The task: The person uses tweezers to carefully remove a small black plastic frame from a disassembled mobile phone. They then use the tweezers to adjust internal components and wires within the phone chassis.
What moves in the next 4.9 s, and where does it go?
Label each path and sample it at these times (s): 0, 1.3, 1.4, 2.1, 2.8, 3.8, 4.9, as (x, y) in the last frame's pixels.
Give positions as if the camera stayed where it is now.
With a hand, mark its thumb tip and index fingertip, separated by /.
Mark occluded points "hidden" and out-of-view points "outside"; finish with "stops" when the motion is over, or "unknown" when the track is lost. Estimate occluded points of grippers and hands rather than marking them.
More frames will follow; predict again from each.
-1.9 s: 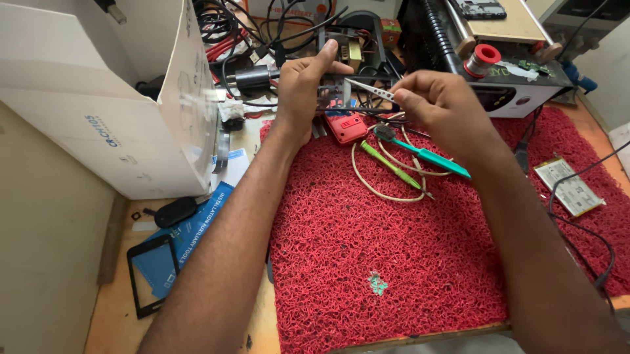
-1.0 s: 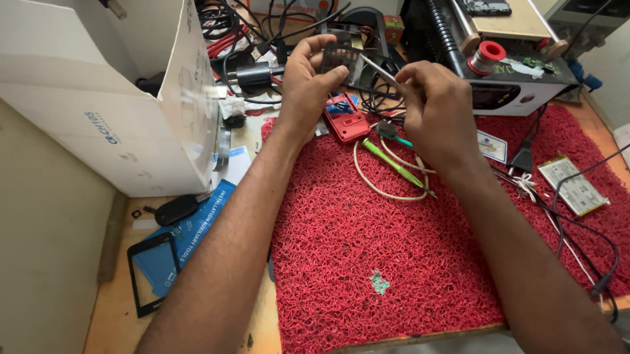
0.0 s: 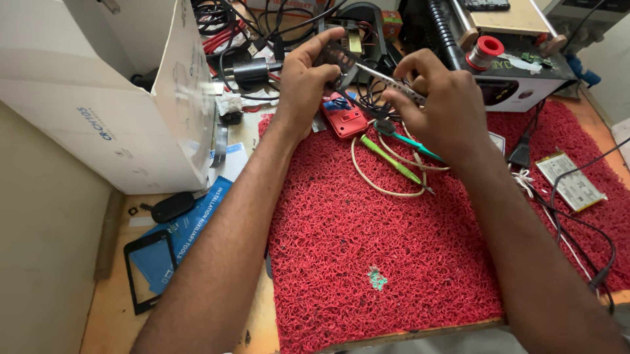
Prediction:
metal tweezers: (391, 82) (381, 78) (379, 82) (376, 86) (384, 87) stops
black plastic phone frame: (360, 75) (360, 86) (360, 85) (358, 85) (359, 86) (360, 90) (361, 92)
left hand: (338, 71)/(344, 29) (338, 73)/(346, 41) (337, 72)/(345, 41) (334, 72)/(343, 40) (340, 72)/(347, 44) (342, 77)/(351, 48) (345, 77)/(354, 49)
right hand: (390, 90)/(401, 80) (388, 93)/(390, 76) (385, 94)/(388, 77) (382, 101)/(384, 88) (385, 100)/(392, 90) stops

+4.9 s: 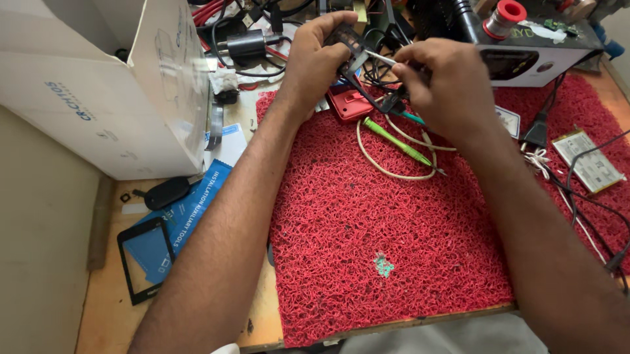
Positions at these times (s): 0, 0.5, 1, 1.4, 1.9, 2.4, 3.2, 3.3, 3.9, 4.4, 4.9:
metal tweezers: (388, 61) (385, 65) (385, 60) (388, 57) (402, 54) (400, 56) (397, 64) (397, 64) (385, 55) (402, 54) (385, 59)
right hand: (397, 73)/(403, 60) (393, 71)/(395, 64) (389, 75)/(397, 63) (394, 72)/(402, 61) (396, 63)/(407, 45) (394, 70)/(406, 53) (389, 79)/(403, 62) (394, 75)/(403, 64) (390, 66)/(391, 59) (396, 70)/(413, 53) (390, 77)/(400, 67)

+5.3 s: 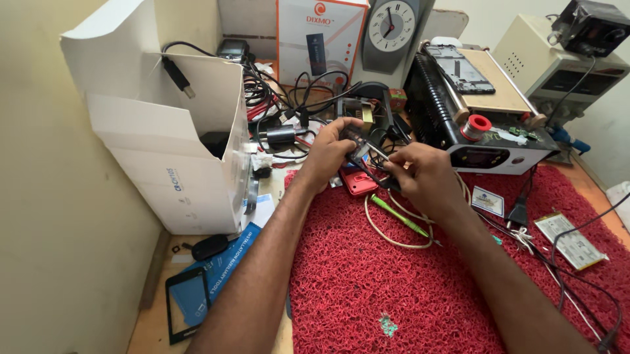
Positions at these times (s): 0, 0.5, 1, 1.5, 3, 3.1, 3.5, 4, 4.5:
metal tweezers: (382, 155) (387, 159) (381, 153) (383, 153) (390, 162) (392, 160) (384, 154) (390, 144) (383, 149)
right hand: (388, 167)/(391, 161) (385, 173)/(396, 164) (382, 162)/(387, 158) (389, 160)/(394, 156) (382, 166)/(396, 158) (384, 164)/(398, 160) (384, 162)/(394, 158) (401, 152)/(412, 154) (390, 155)/(401, 158)

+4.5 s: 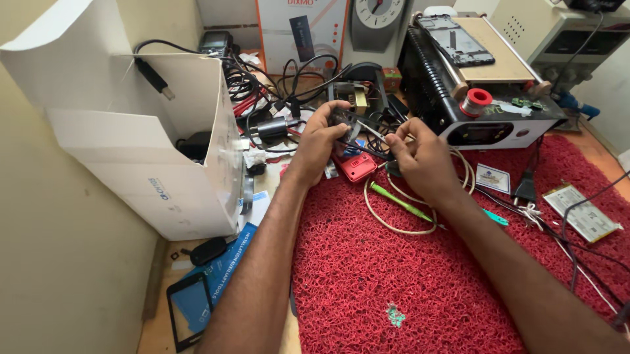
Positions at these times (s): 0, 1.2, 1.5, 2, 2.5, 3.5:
left hand: (347, 125)/(350, 107) (343, 111)/(355, 127) (342, 103)/(351, 131) (341, 102)/(346, 136) (344, 103)/(346, 138) (352, 106)/(349, 136)
right hand: (386, 140)/(398, 143) (391, 141)/(408, 129) (388, 145)/(396, 120) (385, 147)/(391, 120) (385, 148)/(390, 119) (384, 140)/(388, 132)

